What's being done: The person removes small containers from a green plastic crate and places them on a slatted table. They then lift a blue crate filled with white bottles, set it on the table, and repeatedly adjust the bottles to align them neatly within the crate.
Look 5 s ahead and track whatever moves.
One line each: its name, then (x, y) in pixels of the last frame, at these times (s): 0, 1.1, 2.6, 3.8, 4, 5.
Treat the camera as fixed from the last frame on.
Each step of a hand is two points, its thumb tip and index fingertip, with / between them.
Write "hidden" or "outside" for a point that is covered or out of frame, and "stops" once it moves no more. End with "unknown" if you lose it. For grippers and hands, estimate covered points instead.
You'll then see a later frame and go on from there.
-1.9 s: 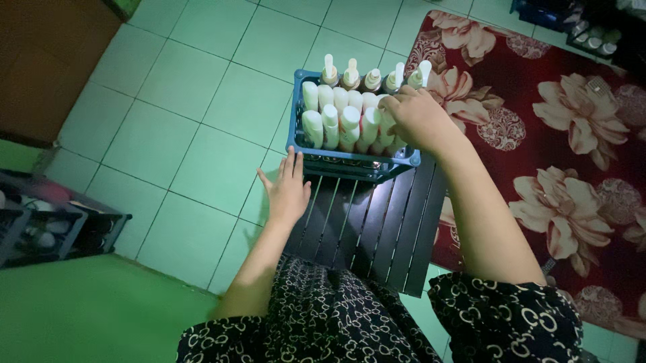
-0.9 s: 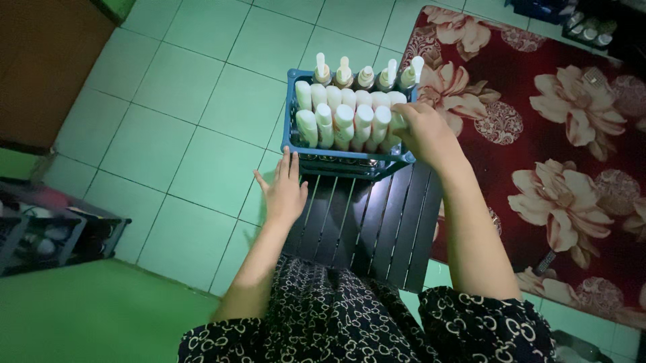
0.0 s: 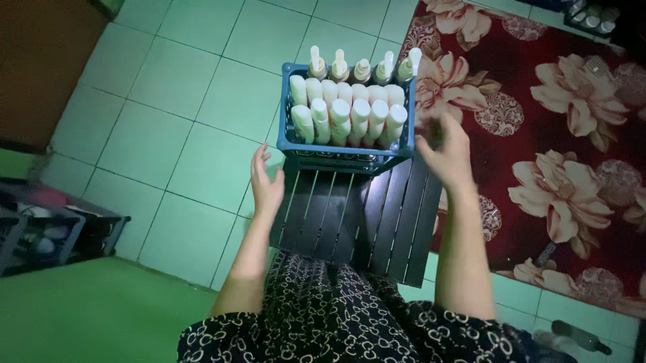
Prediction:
blue plastic crate: (348, 118) (349, 128) (352, 127) (342, 131) (342, 133) (340, 126)
left hand: (277, 172)/(263, 146) (299, 188)/(291, 177) (297, 190)/(290, 186) (300, 203)/(293, 199) (301, 206)/(294, 203) (282, 195)/(266, 171)
right hand: (421, 140)/(428, 125) (396, 174)/(391, 169) (394, 177)/(390, 176) (393, 173)/(388, 173) (393, 170)/(388, 170) (417, 168)/(415, 167)

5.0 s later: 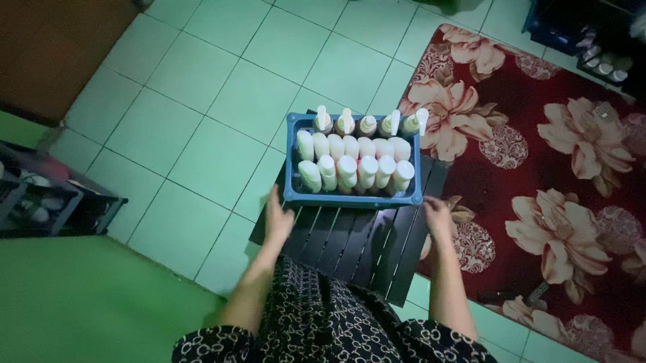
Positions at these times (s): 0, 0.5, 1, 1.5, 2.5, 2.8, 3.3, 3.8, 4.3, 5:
white round-capped bottle with pink label: (366, 173) (366, 173) (366, 173) (366, 173) (369, 156) (368, 156) (368, 157) (366, 159) hidden hidden
white round-capped bottle with pink label: (384, 173) (384, 173) (384, 173) (384, 173) (386, 158) stops
left hand: (288, 208)/(276, 182) (323, 188)/(294, 156) (322, 189)/(298, 155) (322, 188)/(297, 155) (371, 164)/(367, 138) (373, 165)/(367, 141) (374, 166)/(368, 140) (370, 170)/(365, 132) (322, 177)/(302, 142) (315, 175)/(308, 147)
right hand: (426, 197)/(424, 195) (403, 184)/(419, 159) (403, 176)/(415, 159) (401, 176)/(415, 158) (382, 163)/(388, 143) (388, 165)/(387, 144) (389, 166)/(389, 145) (388, 167)/(386, 140) (347, 170)/(340, 143) (328, 162)/(323, 146)

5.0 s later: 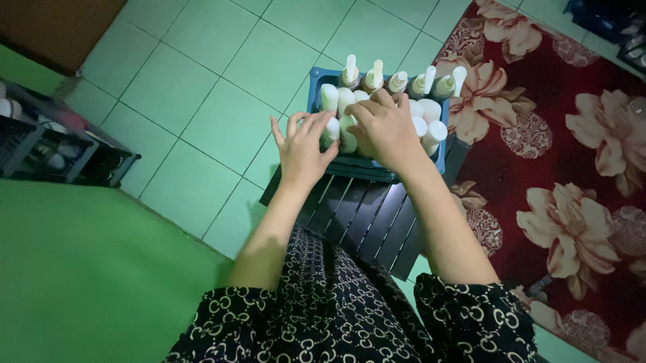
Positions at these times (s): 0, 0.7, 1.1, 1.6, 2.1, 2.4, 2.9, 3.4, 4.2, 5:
left hand: (335, 145)/(332, 113) (337, 143)/(332, 113) (334, 140)/(330, 112) (330, 135)/(322, 107) (327, 142)/(324, 107) (330, 143)/(323, 108) (329, 144)/(321, 110) (329, 144)/(321, 110) (331, 166)/(305, 129) (337, 175)/(317, 139)
right hand: (353, 132)/(350, 113) (355, 133)/(350, 116) (353, 136)/(349, 117) (356, 138)/(346, 117) (347, 137)/(339, 116) (351, 134)/(341, 113) (357, 133)/(344, 114) (354, 137)/(342, 117) (381, 137)/(384, 114) (378, 137)/(376, 113)

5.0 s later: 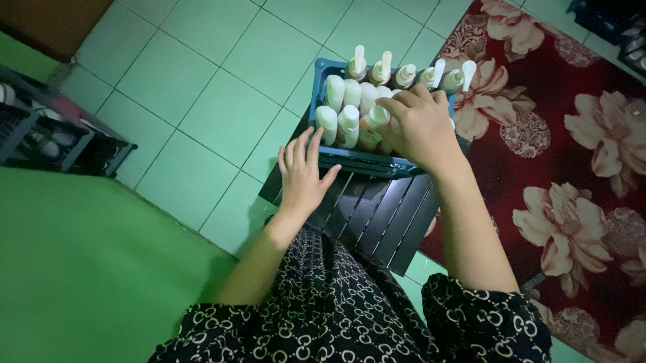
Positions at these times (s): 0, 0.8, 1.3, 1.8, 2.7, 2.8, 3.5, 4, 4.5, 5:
white bottle with orange label: (373, 127) (371, 124) (373, 122) (375, 120) (377, 124) (377, 123) (378, 122) (381, 121) (386, 115) (386, 115)
left hand: (339, 168)/(319, 130) (338, 167)/(318, 130) (335, 169)/(316, 131) (349, 148)/(340, 117) (376, 114)/(388, 106) (378, 114)/(388, 106) (380, 125)/(389, 105) (379, 124)/(392, 96) (388, 197)/(400, 185) (386, 205)/(400, 193)
right hand: (382, 129)/(380, 104) (368, 121)/(382, 111) (382, 120)/(390, 99) (399, 127)/(401, 104) (399, 122)/(402, 102) (401, 124)/(401, 103) (400, 124)/(404, 100) (416, 121)/(422, 98) (424, 125)/(432, 104) (429, 131)/(427, 109)

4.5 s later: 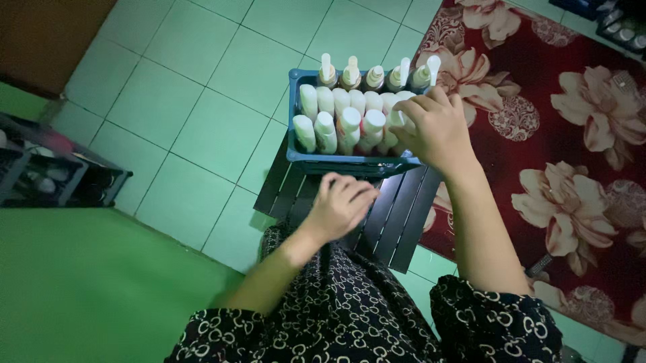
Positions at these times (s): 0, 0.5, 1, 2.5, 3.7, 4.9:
left hand: (369, 203)/(378, 191) (367, 212)/(378, 198) (375, 177)/(383, 149) (383, 160)/(400, 124) (379, 161)/(398, 123) (355, 175)/(369, 140)
right hand: (394, 131)/(399, 110) (400, 136)/(394, 115) (404, 134)/(399, 109) (416, 132)/(422, 113) (413, 133)/(422, 109) (410, 133)/(420, 105)

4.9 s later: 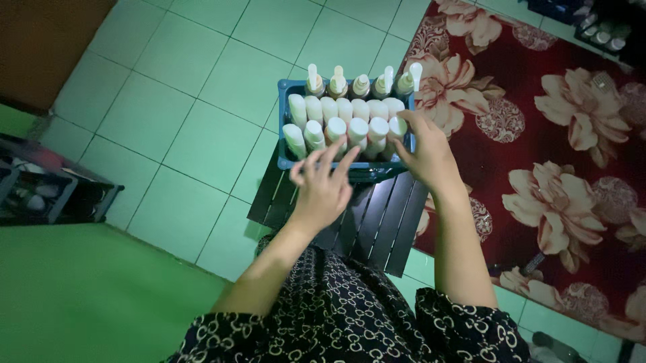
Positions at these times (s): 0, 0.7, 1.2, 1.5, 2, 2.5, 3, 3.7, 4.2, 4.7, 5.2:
slim white bottle: (315, 136) (315, 136) (315, 136) (315, 136) (315, 136) (315, 136) (315, 136) (315, 136) (315, 136) (304, 145) (306, 143)
left hand: (343, 184)/(354, 150) (293, 209)/(289, 179) (293, 205)/(288, 176) (294, 206)/(289, 176) (295, 204)/(280, 169) (299, 202)/(286, 167) (298, 204)/(286, 168) (299, 206)/(289, 171) (296, 206)/(288, 172) (298, 169)/(265, 124) (298, 162)/(277, 124)
right hand: (394, 141)/(401, 114) (391, 144)/(395, 115) (396, 145)/(394, 118) (390, 143)/(393, 113) (368, 167)/(373, 156) (315, 201)/(320, 174) (310, 201)/(318, 173) (307, 202)/(321, 168) (307, 202)/(312, 170) (312, 144)/(303, 123) (302, 142)/(304, 123)

